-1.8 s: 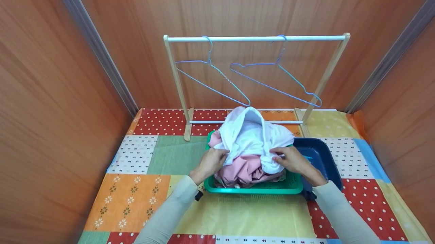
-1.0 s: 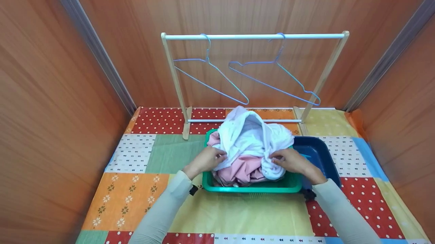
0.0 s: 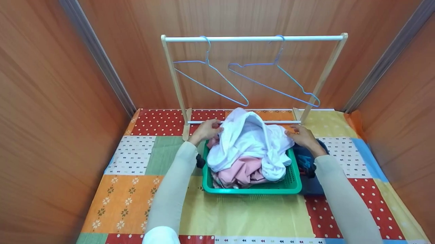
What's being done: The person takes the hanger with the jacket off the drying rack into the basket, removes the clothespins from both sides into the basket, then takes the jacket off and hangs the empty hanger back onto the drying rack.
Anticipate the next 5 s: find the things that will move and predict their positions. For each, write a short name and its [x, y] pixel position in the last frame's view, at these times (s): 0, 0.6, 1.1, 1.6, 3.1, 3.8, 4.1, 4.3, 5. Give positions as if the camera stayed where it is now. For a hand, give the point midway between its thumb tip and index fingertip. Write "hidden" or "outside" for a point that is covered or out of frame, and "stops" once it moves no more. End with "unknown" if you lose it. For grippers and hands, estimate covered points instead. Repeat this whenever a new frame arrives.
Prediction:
left hand: [219, 126] [221, 126] [223, 124] [229, 143] [229, 181] [222, 148] [222, 133] [222, 129] [231, 123]
right hand: [285, 129] [284, 131] [281, 124] [270, 136] [261, 179] [266, 151] [267, 134] [266, 129] [259, 123]

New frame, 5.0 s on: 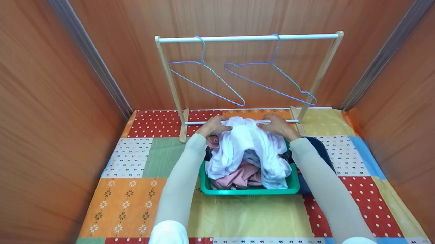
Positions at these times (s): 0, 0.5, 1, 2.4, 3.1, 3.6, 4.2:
left hand: [228, 124] [228, 129] [226, 122] [236, 167] [239, 183] stops
right hand: [257, 123] [257, 127] [260, 121] [254, 164] [245, 180] stops

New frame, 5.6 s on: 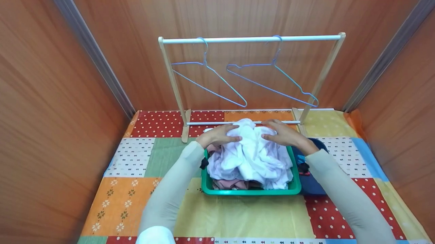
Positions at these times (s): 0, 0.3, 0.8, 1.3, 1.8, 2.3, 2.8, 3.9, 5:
left hand: [237, 133] [239, 132] [240, 136] [241, 145] [240, 166] [239, 170] [239, 172] [239, 162] [230, 138]
right hand: [258, 131] [254, 130] [249, 135] [250, 142] [250, 163] [248, 165] [247, 168] [250, 160] [243, 138]

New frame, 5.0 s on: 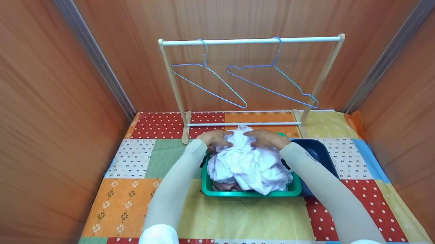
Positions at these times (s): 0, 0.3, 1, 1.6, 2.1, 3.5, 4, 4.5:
left hand: [230, 140] [232, 146] [230, 146] [234, 136] [232, 145] [237, 151] [235, 157] [235, 158]
right hand: [244, 139] [245, 145] [246, 148] [241, 134] [242, 141] [243, 131] [245, 132] [248, 148]

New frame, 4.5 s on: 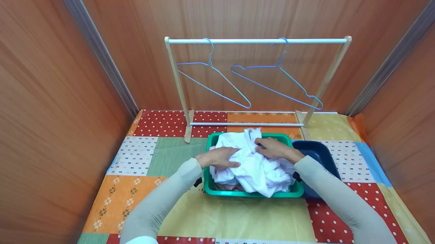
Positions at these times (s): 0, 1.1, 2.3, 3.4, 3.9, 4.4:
left hand: [238, 158] [241, 153] [231, 140] [237, 161] [244, 174] [241, 177]
right hand: [251, 148] [251, 144] [255, 131] [258, 156] [255, 172] [252, 173]

